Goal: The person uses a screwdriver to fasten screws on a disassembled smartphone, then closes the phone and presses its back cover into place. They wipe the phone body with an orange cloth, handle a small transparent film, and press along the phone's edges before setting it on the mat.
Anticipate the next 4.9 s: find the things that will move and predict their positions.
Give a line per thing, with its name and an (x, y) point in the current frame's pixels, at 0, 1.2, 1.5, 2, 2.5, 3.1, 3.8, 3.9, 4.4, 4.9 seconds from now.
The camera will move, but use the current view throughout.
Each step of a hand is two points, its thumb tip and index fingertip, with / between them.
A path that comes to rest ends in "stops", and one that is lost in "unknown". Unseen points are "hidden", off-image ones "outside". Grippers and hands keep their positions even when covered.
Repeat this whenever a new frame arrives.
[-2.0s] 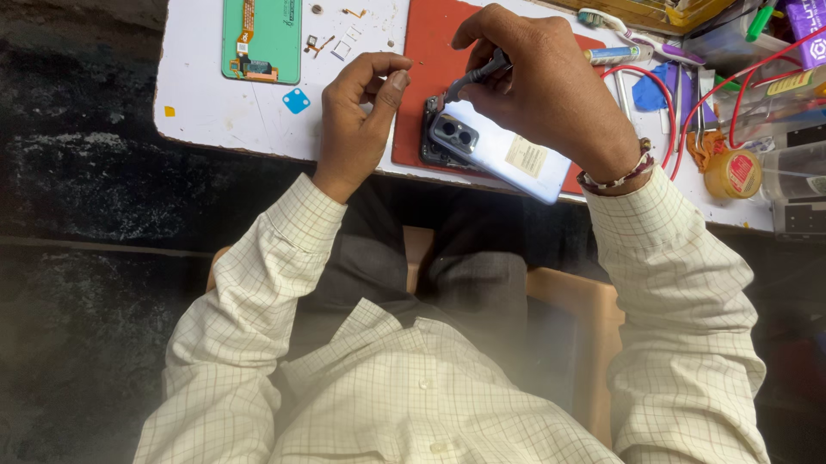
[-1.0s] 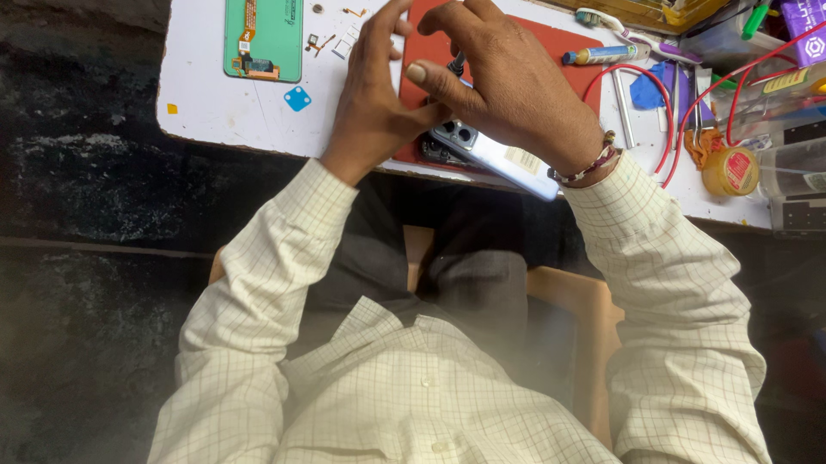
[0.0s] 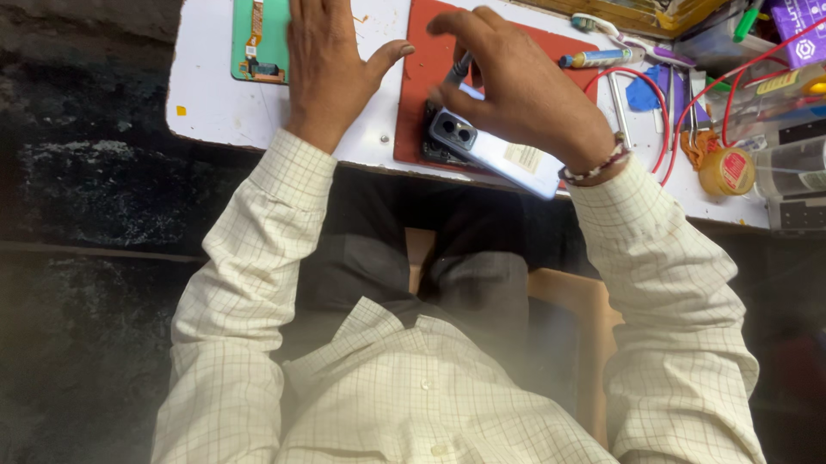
gray precision screwdriver: (458, 71) (571, 125) (530, 130) (519, 129) (518, 131) (529, 133) (582, 138) (582, 130) (548, 112) (518, 111)
light blue phone back cover: (498, 150) (498, 150) (498, 150) (498, 150) (498, 150) (497, 136) (499, 145) (501, 147) (511, 178) (502, 186)
left hand: (409, 40)/outside (431, 72)/(418, 69) (448, 105)/(433, 96) (453, 108)/(437, 99) (453, 112)/(439, 102) (463, 134)/(449, 100) (437, 187)/(445, 108) (431, 187)/(443, 121) (428, 187)/(438, 170) (432, 194)/(436, 187)
right hand: (435, 92)/(434, 30) (569, 130)/(595, 106) (532, 139)/(558, 115) (521, 137)/(548, 112) (519, 137)/(543, 119) (538, 140)/(561, 121) (585, 141)/(614, 123) (578, 133)/(606, 118) (533, 116)/(558, 85) (502, 125)/(507, 89)

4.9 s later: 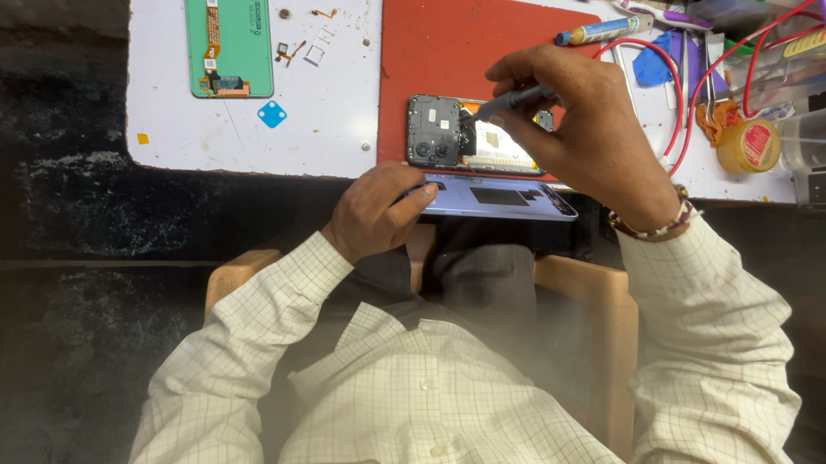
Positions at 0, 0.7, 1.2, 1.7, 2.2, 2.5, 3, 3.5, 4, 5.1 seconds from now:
gray precision screwdriver: (511, 102) (508, 106) (498, 101) (492, 96) (477, 101) (480, 99) (618, 43) (619, 82) stops
light blue phone back cover: (493, 198) (493, 197) (493, 197) (493, 195) (494, 195) (492, 195) (495, 188) (481, 144) (474, 128) (475, 126)
smartphone body with cracked screen: (478, 134) (478, 134) (478, 134) (478, 134) (478, 134) (478, 134) (478, 134) (478, 134) hidden (507, 151)
left hand: (426, 193)/(429, 189) (429, 193)/(429, 187) (431, 192)/(429, 185) (430, 192)/(430, 184) (429, 190)/(432, 182) (430, 190)/(432, 182) (425, 188)/(429, 164) (423, 145)/(409, 92) (417, 111)/(391, 62) (409, 161)/(412, 103)
right hand: (495, 117)/(497, 78) (492, 120)/(491, 82) (478, 117)/(483, 77) (463, 97)/(476, 60) (471, 122)/(473, 54) (471, 115)/(460, 82) (605, 52)/(618, 34) (568, 101)/(596, 71) (496, 179)/(505, 108) (518, 163)/(513, 113)

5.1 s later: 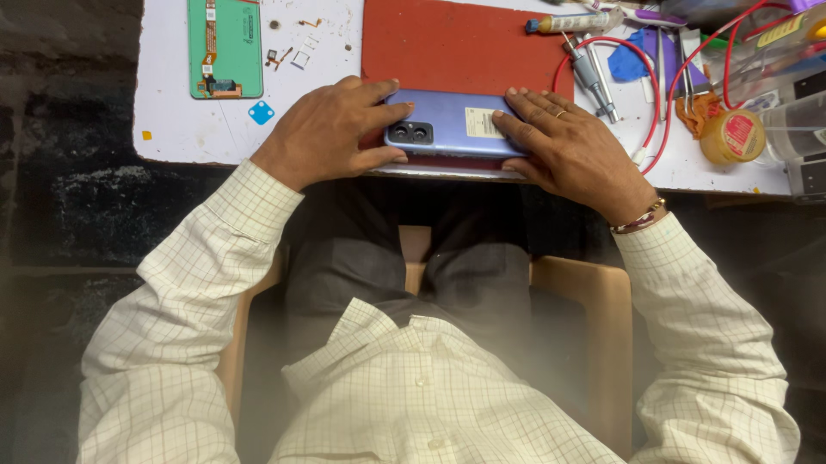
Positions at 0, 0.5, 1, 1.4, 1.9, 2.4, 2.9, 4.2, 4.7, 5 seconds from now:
light blue phone back cover: (458, 125) (469, 96) (473, 78) (474, 65) (460, 80) (440, 89) (451, 90) (480, 99) (507, 93) (526, 78)
smartphone body with cracked screen: (458, 129) (473, 101) (478, 83) (484, 82) (480, 96) (445, 99) (457, 101) (491, 105) (512, 110) (535, 102)
left hand: (400, 162)/(402, 108) (426, 110)/(425, 82) (430, 85)/(424, 65) (420, 68)/(408, 47) (447, 102)/(455, 74) (426, 105)/(432, 84) (427, 96)/(416, 60) (445, 98)/(444, 81) (454, 106)/(449, 92) (454, 107)/(454, 98)
right hand: (506, 162)/(498, 113) (522, 115)/(517, 90) (516, 101)/(521, 78) (514, 98)/(524, 80) (483, 104)/(499, 66) (465, 114)/(480, 87) (473, 122)/(484, 99) (523, 126)/(534, 104) (545, 116)/(596, 81) (526, 111)/(538, 77)

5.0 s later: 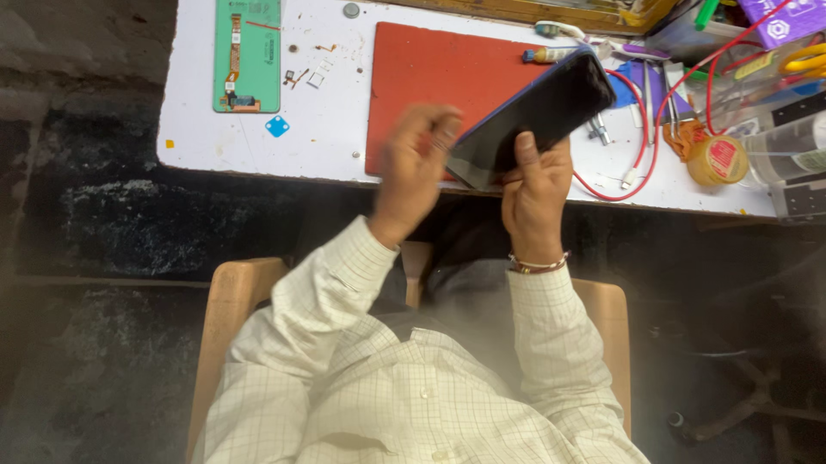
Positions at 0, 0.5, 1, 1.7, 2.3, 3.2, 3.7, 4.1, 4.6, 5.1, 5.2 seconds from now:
light blue phone back cover: (523, 103) (507, 108) (503, 114) (498, 114) (497, 117) (507, 126) (491, 128) (490, 130) (520, 149) (515, 152) (512, 152)
smartphone body with cracked screen: (530, 120) (522, 111) (520, 116) (516, 118) (516, 119) (524, 126) (514, 128) (513, 130) (524, 149) (519, 152) (517, 152)
small SIM card tray: (315, 80) (309, 85) (304, 88) (340, 99) (323, 93) (492, 91) (483, 87) (488, 87) hidden hidden hidden
left hand: (455, 127)/(456, 119) (319, 89)/(305, 91) (290, 90)/(282, 84) (338, 99)/(316, 102) (327, 95)/(308, 89) (480, 83)/(472, 85) (470, 79)/(464, 84) (487, 83)/(476, 83) (514, 121)/(531, 52) (515, 119)/(519, 67) (514, 118)/(516, 66)
right hand: (523, 133)/(534, 103) (536, 114)/(520, 92) (534, 118)/(518, 101) (530, 119)/(515, 99) (529, 120)/(514, 96) (539, 122)/(517, 93) (526, 125)/(511, 94) (525, 125)/(508, 98) (543, 136)/(510, 141) (536, 137)/(499, 138) (533, 137)/(496, 139)

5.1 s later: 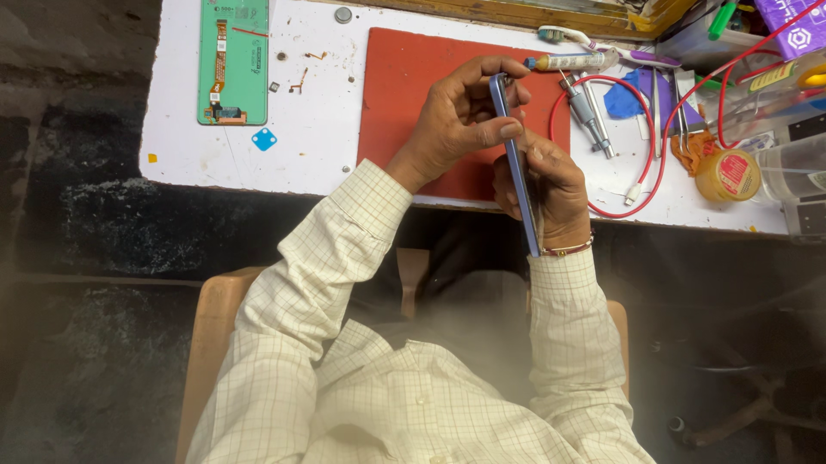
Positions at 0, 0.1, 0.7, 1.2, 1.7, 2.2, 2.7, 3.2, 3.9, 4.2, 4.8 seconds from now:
light blue phone back cover: (515, 164) (511, 163) (510, 160) (484, 150) (460, 140) (454, 151) stops
smartphone body with cracked screen: (519, 164) (517, 163) (515, 160) (482, 109) (460, 144) (454, 153) stops
left hand: (515, 130)/(520, 74) (513, 129)/(518, 73) (476, 80)/(509, 67) (439, 66)/(442, 21) (391, 133)/(418, 110) (370, 156)/(421, 116) (419, 186)/(416, 105) (412, 194)/(406, 101) (409, 195)/(415, 120) (413, 191)/(418, 121) (415, 191)/(421, 121)
right hand: (537, 147)/(499, 147) (535, 147)/(496, 147) (534, 141)/(496, 125) (502, 157)/(508, 113) (488, 173)/(478, 138) (470, 197)/(476, 149) (469, 196)/(479, 149) (575, 143)/(591, 129) (467, 194)/(471, 179) (454, 191)/(456, 177) (458, 185)/(466, 171)

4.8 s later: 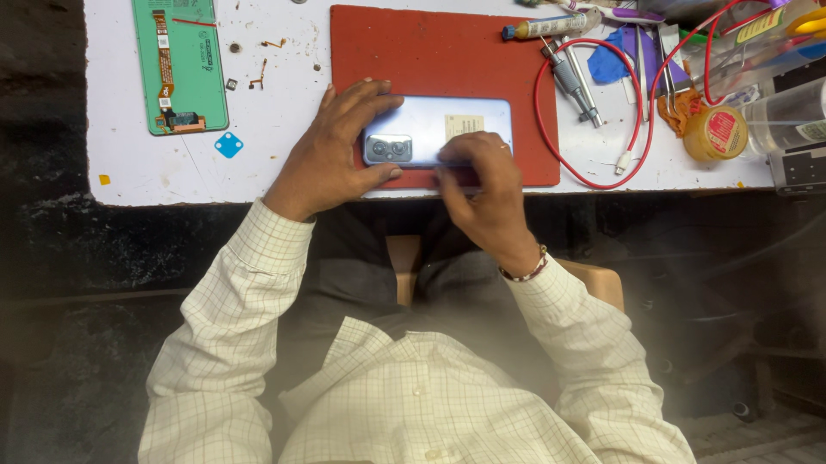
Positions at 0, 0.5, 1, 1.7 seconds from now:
right hand: (442, 168)/(450, 153) (434, 166)/(429, 148) (444, 177)/(448, 148) (435, 168)/(433, 160)

